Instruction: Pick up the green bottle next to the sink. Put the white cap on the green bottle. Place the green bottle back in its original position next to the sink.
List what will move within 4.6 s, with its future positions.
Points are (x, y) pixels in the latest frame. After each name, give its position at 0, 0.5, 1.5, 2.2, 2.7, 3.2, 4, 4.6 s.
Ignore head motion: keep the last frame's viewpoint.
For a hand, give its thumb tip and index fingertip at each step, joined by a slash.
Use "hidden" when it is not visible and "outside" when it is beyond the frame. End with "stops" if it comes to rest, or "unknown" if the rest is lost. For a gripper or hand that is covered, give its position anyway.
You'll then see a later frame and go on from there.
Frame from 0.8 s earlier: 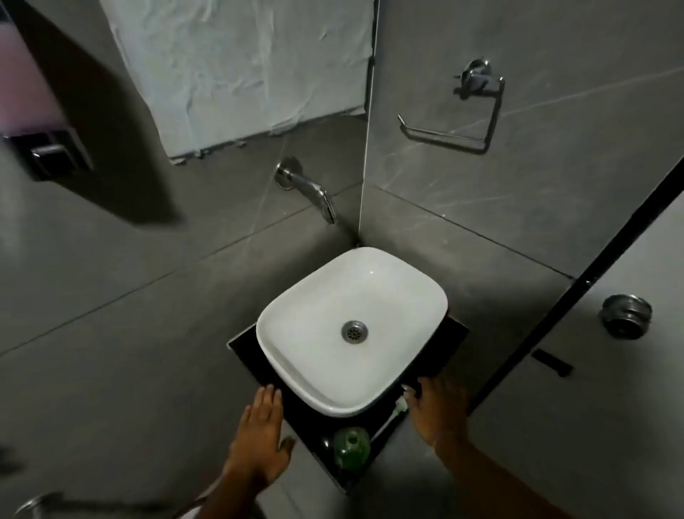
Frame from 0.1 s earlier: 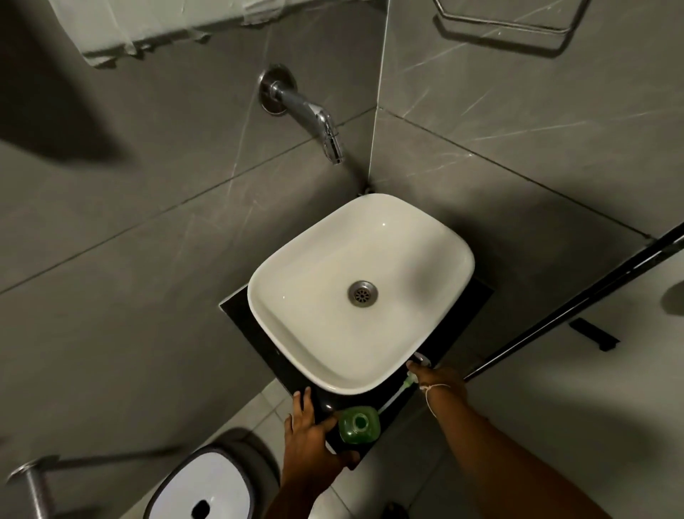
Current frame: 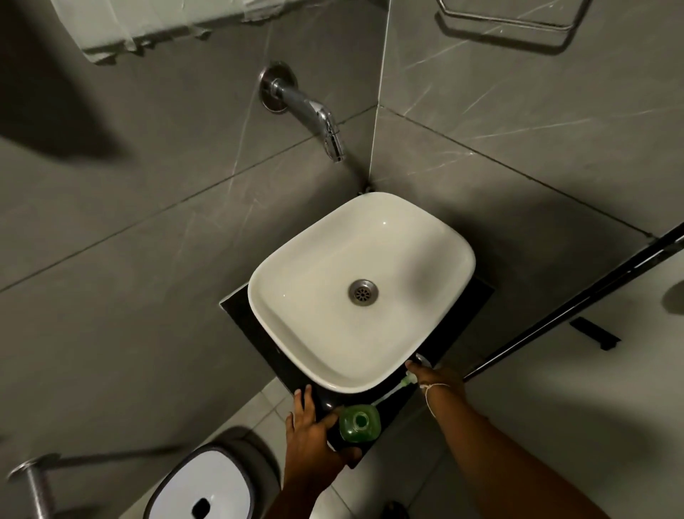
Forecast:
white pump cap with dip tube: (410, 378) (429, 381) (359, 421) (363, 416) (360, 423) (359, 423) (365, 416) (364, 422)
left hand: (361, 453)/(351, 409) (362, 450)/(349, 414) (360, 449)/(345, 413) (357, 449)/(343, 418) (351, 446)/(342, 422) (358, 447)/(342, 419) (358, 449)/(340, 421) (357, 448)/(339, 425)
right hand: (405, 363)/(415, 385) (432, 367)/(434, 387) (349, 434)/(366, 414) (342, 437)/(367, 420) (336, 433)/(364, 419) (350, 437)/(357, 405) (347, 436)/(365, 417) (343, 434)/(371, 428)

